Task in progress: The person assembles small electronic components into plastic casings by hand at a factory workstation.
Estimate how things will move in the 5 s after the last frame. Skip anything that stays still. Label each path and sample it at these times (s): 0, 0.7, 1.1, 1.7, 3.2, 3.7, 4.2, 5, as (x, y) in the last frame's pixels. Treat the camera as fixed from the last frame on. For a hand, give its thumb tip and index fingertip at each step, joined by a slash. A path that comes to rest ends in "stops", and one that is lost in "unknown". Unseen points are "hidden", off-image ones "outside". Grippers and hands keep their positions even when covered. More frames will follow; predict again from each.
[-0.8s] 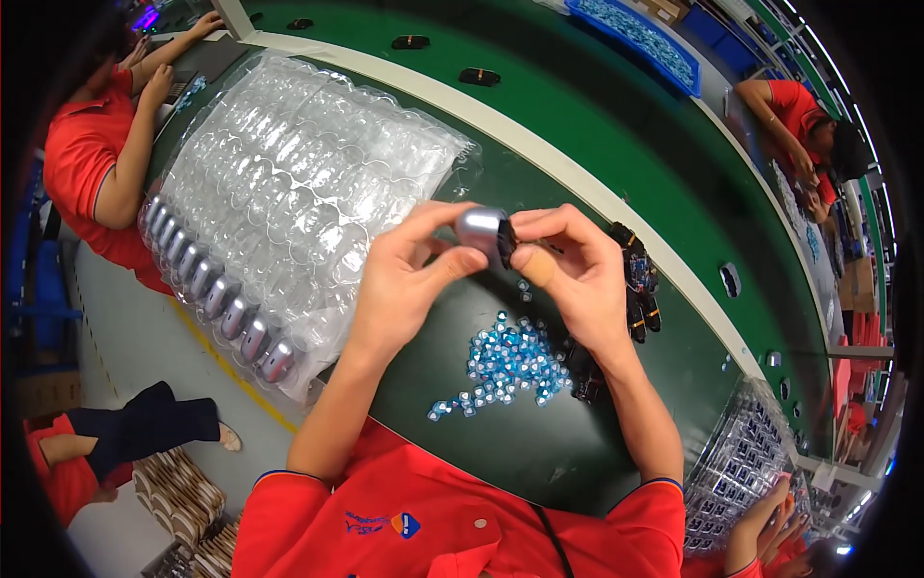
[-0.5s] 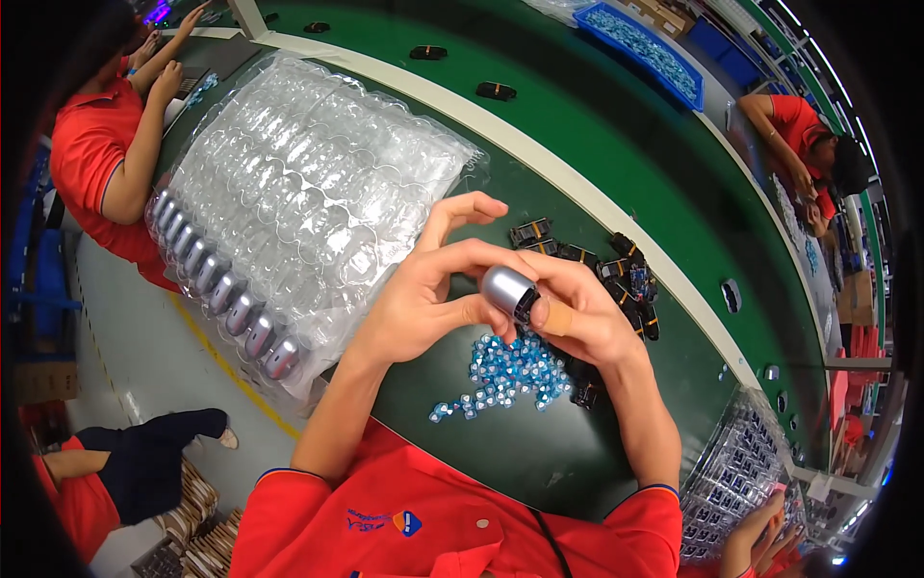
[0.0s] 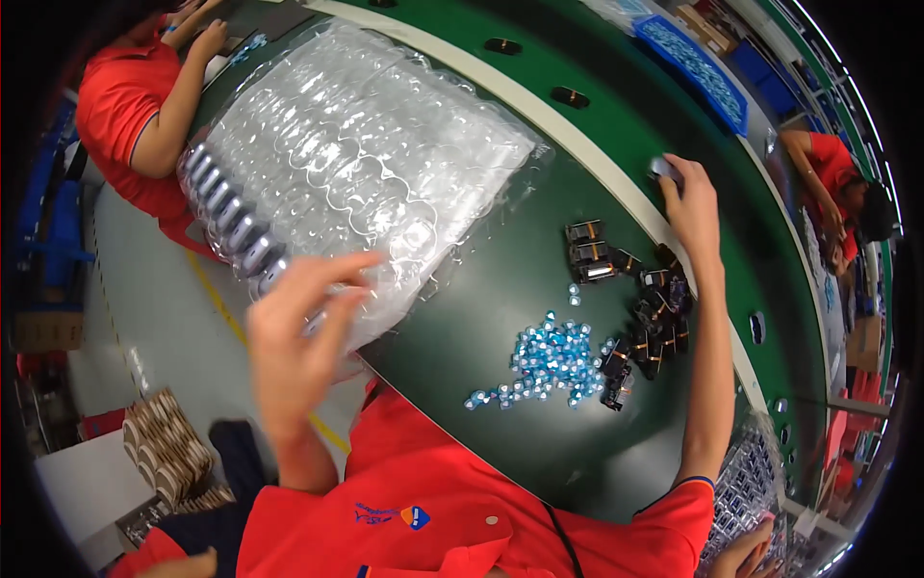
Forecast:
silver plastic casing with black insert: (661, 168) (710, 260) stops
silver plastic casing: (312, 329) (306, 327) (519, 216) (552, 201) (564, 265) (579, 278) (579, 291) (525, 277)
small blue button component: (573, 289) (560, 290) (608, 240) hidden hidden hidden hidden hidden
left hand: (360, 305)/(366, 262) (287, 354)/(290, 294) (482, 226)/(474, 171) (528, 208)/(521, 162) (557, 269)/(554, 235) (562, 290)/(567, 230) (543, 297)/(580, 277) (473, 247)/(480, 217)
right hand: (657, 175)/(659, 156) (571, 296)/(577, 290) (599, 248)/(596, 236) (567, 282)/(560, 275) (578, 253)/(577, 235) (593, 262)/(585, 246) (566, 272)/(563, 248) (548, 270)/(543, 260)

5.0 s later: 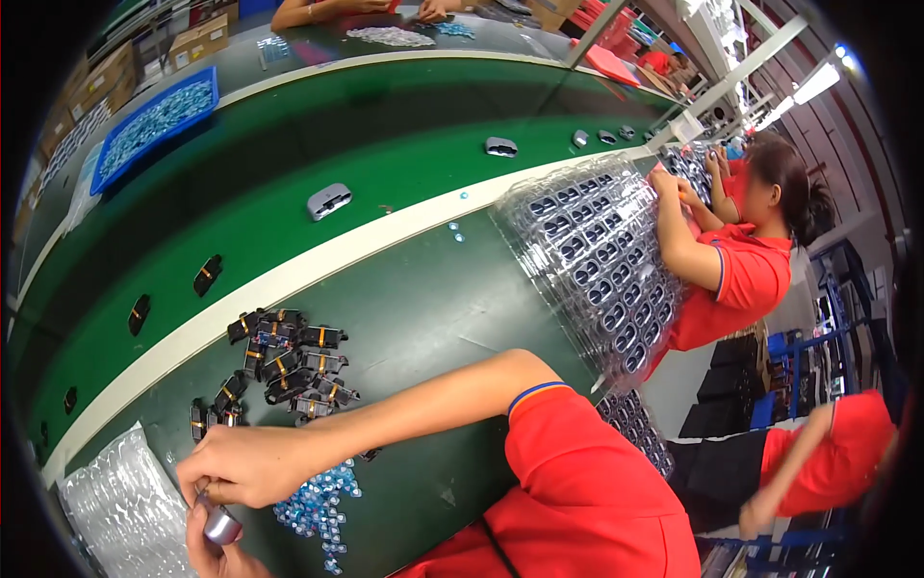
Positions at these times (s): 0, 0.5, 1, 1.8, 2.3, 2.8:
silver plastic casing: (219, 522) (221, 525) (227, 518) (187, 511) (176, 527) (201, 521)
black electronic module: hidden hidden hidden (161, 443) (182, 507) (207, 514)
left hand: (210, 516)/(189, 497) (213, 517)/(195, 498) (234, 527)/(204, 512) (189, 510)/(169, 498) (190, 530)/(164, 505) (229, 525)/(190, 497)
right hand: (216, 501)/(208, 500) (213, 500)/(211, 502) (206, 450)/(191, 449) (189, 451)/(154, 434) (201, 520)/(174, 498) (224, 522)/(176, 496)

